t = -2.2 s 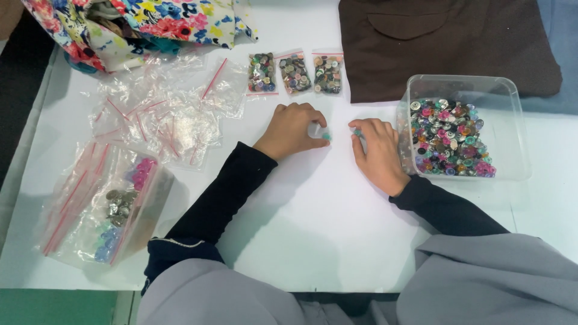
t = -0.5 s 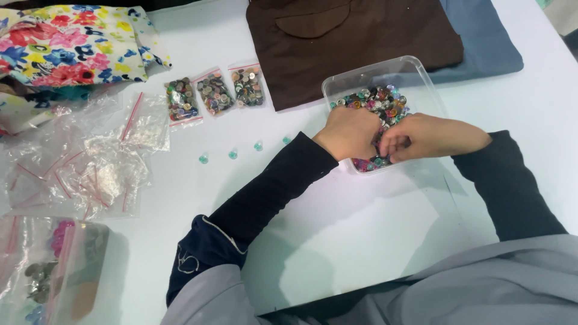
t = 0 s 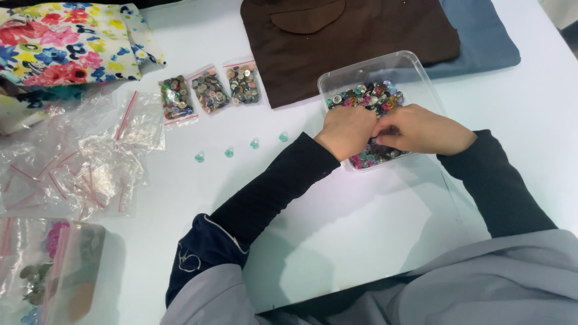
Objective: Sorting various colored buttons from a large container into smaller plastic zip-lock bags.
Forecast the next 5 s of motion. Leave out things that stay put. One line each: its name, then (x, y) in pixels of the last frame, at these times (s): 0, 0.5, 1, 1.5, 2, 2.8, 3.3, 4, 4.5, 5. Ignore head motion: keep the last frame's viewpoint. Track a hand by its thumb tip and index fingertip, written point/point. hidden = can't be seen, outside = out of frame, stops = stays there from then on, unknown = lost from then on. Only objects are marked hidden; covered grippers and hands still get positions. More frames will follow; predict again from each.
translucent teal button: hidden hidden hidden hidden hidden (296, 111) (282, 126) (267, 143) stops
translucent teal button: hidden hidden hidden hidden hidden (335, 117) (291, 147) (291, 140) stops
left hand: (361, 134)/(362, 136) (362, 131)/(359, 127) (361, 126)/(361, 129) (362, 114)/(359, 117) (351, 123)/(356, 128) (297, 113)/(293, 110) (256, 153)/(257, 151) (264, 153)/(265, 142) stops
right hand: (376, 142)/(375, 141) (366, 164)/(366, 159) (361, 159)/(368, 155) (370, 146)/(373, 147) (373, 129)/(372, 121) (332, 127)/(325, 116) (288, 154)/(281, 150) (288, 147)/(277, 141) stops

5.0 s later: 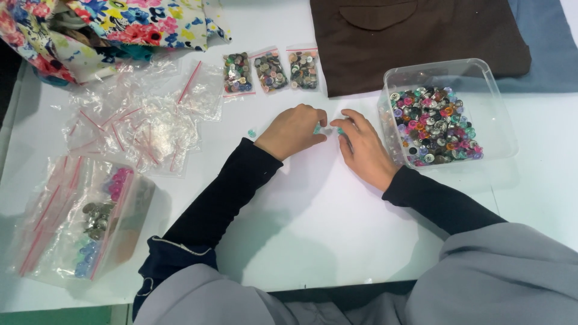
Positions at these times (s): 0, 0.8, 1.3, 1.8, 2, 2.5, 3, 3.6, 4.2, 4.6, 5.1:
translucent teal button: hidden hidden hidden hidden hidden hidden hidden hidden (295, 99) (253, 142) (252, 137)
translucent teal button: hidden hidden hidden hidden hidden hidden hidden hidden (308, 126) (291, 136) (290, 137)
left hand: (321, 137)/(321, 126) (400, 106)/(404, 105) (395, 105)/(396, 107) (402, 108)/(404, 104) (408, 99)/(417, 88) (406, 107)/(413, 102) (399, 108)/(404, 109) (440, 75)/(447, 72) (298, 106)/(307, 96) (253, 148)/(256, 141) (253, 150)/(255, 126)
right hand: (342, 137)/(332, 124) (429, 95)/(418, 83) (423, 111)/(419, 102) (430, 106)/(427, 99) (438, 98)/(431, 83) (452, 95)/(436, 89) (426, 115)/(429, 110) (437, 78)/(434, 75) (309, 132)/(302, 112) (297, 139)/(290, 136) (292, 143)/(278, 135)

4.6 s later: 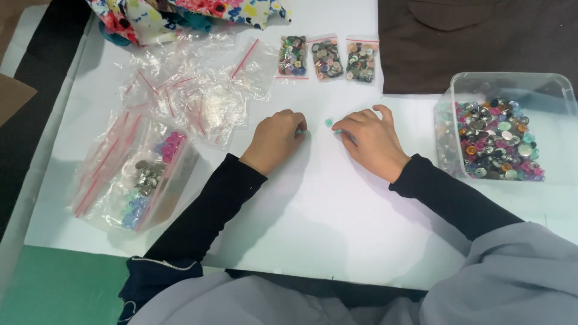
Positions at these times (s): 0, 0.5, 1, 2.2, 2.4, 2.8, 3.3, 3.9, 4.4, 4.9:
translucent teal button: hidden hidden hidden hidden hidden hidden hidden hidden (497, 84) (309, 91)
left hand: (298, 137)/(302, 131) (298, 139)/(303, 115) (307, 134)/(311, 121) (418, 101)/(434, 88) (470, 115)/(492, 93) (449, 120)/(456, 130) (459, 117)/(474, 115) (463, 114)/(478, 111) (491, 91)/(493, 85) (309, 98)/(310, 85)
right hand: (345, 135)/(338, 131) (340, 138)/(326, 128) (340, 137)/(332, 131) (428, 116)/(423, 97) (499, 121)/(500, 96) (485, 160)/(487, 115) (516, 119)/(508, 112) (517, 146)/(501, 138) (499, 106)/(488, 103) (351, 100)/(345, 92)

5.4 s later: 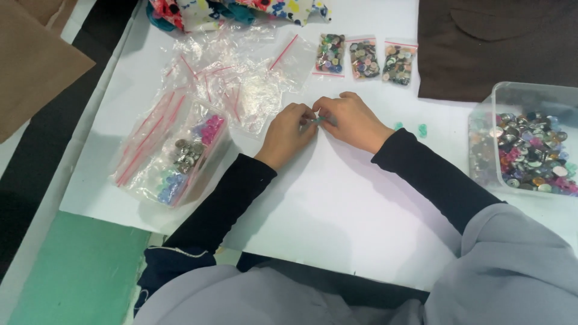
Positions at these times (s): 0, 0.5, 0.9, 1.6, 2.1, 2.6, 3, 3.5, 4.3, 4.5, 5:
small clear zip-lock bag: hidden hidden (264, 96) (323, 86) (337, 84) (326, 129) (325, 138) (330, 130) (325, 123) (300, 102) (285, 97)
translucent teal button: (317, 121) (312, 123) (312, 123) (312, 123) (312, 123) (312, 123) (312, 123) (312, 123) (312, 123) (312, 123) (321, 106)
translucent teal button: (321, 119) (315, 120) (315, 120) (315, 120) (315, 120) (315, 120) (315, 120) (315, 120) (315, 120) (315, 120) (324, 104)
left hand: (313, 126)/(313, 119) (300, 121)/(301, 111) (270, 110)/(276, 108) (330, 94)/(319, 80) (335, 84)/(327, 88) (342, 87)/(346, 90) (346, 121)/(348, 122) (345, 122)/(335, 120) (335, 94)/(349, 109) (293, 62)/(321, 75) (276, 61)/(306, 64)
right hand: (324, 124)/(315, 111) (319, 115)/(312, 102) (304, 118)/(297, 108) (342, 72)/(330, 78) (351, 93)/(346, 100) (347, 117)/(352, 122) (349, 126)/(354, 111) (350, 122)/(352, 119) (348, 107)/(339, 113) (342, 110)/(335, 100) (317, 131)/(309, 129)

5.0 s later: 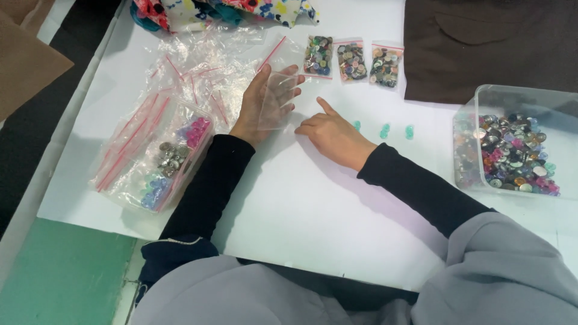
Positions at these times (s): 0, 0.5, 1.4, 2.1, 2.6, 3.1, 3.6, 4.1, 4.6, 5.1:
small clear zip-lock bag: (276, 101) (310, 110) (296, 111) (341, 122) (318, 106) (321, 109) (356, 124) (339, 109) (358, 124) (363, 121)
translucent teal button: (384, 135) (384, 135) (384, 135) (384, 135) (384, 135) (384, 135) (384, 135) (391, 119) (399, 101) hidden
translucent teal button: (331, 124) (331, 124) (329, 130) (363, 100) hidden hidden hidden hidden hidden hidden
translucent teal button: (357, 124) (357, 124) (357, 124) (357, 124) (357, 124) (366, 104) (374, 110) hidden hidden hidden
translucent teal button: (386, 128) (386, 128) (386, 128) hidden hidden hidden hidden hidden (401, 101) hidden
translucent teal button: (330, 129) (330, 129) hidden (360, 103) hidden hidden hidden hidden hidden hidden
translucent teal button: (359, 131) (359, 131) (359, 131) (359, 131) (359, 131) (372, 107) (377, 113) hidden hidden hidden
translucent teal button: (313, 110) (324, 88) (300, 130) (336, 137) hidden hidden hidden hidden hidden hidden
translucent teal button: (316, 108) (328, 88) (302, 126) (339, 135) hidden hidden hidden hidden hidden hidden
left hand: (266, 65)/(297, 68) (307, 84)/(333, 94) (287, 77)/(316, 79) (344, 97)/(363, 97) (310, 72)/(338, 76) (311, 77)/(339, 78) (361, 96)/(380, 98) (331, 75)/(357, 79) (360, 95)/(383, 99) (358, 88)/(384, 91)
right hand: (309, 135)/(301, 134) (328, 94)/(318, 85) (332, 133)/(326, 130) (363, 108)/(352, 93) (366, 114)/(360, 103) (365, 109)/(356, 101) (382, 112)/(368, 96) (386, 148)/(375, 138) (401, 108)/(395, 96) (409, 109)/(402, 100)

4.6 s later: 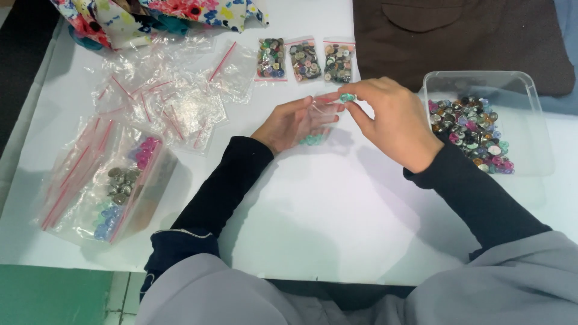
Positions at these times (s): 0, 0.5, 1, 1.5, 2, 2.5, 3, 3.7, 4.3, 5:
small clear zip-lock bag: (316, 123) (322, 119) (323, 120) (326, 123) (315, 107) (336, 92) (335, 95) (340, 84) (336, 90) (342, 91)
left hand: (312, 94)/(338, 95) (310, 87)/(339, 87) (314, 91)/(342, 90) (326, 88)/(350, 98) (299, 69)/(333, 70) (326, 114)/(326, 108) (330, 120)/(327, 106) (328, 114)/(326, 101) (333, 116)/(331, 111) (334, 114)/(333, 113)
right hand: (350, 104)/(343, 92) (361, 103)/(353, 95) (360, 125)/(355, 122) (345, 104)/(336, 89) (317, 119)/(319, 122) (330, 105)/(331, 105) (330, 111)/(327, 101) (335, 100)/(332, 92) (334, 104)/(332, 90) (338, 109)/(337, 88)

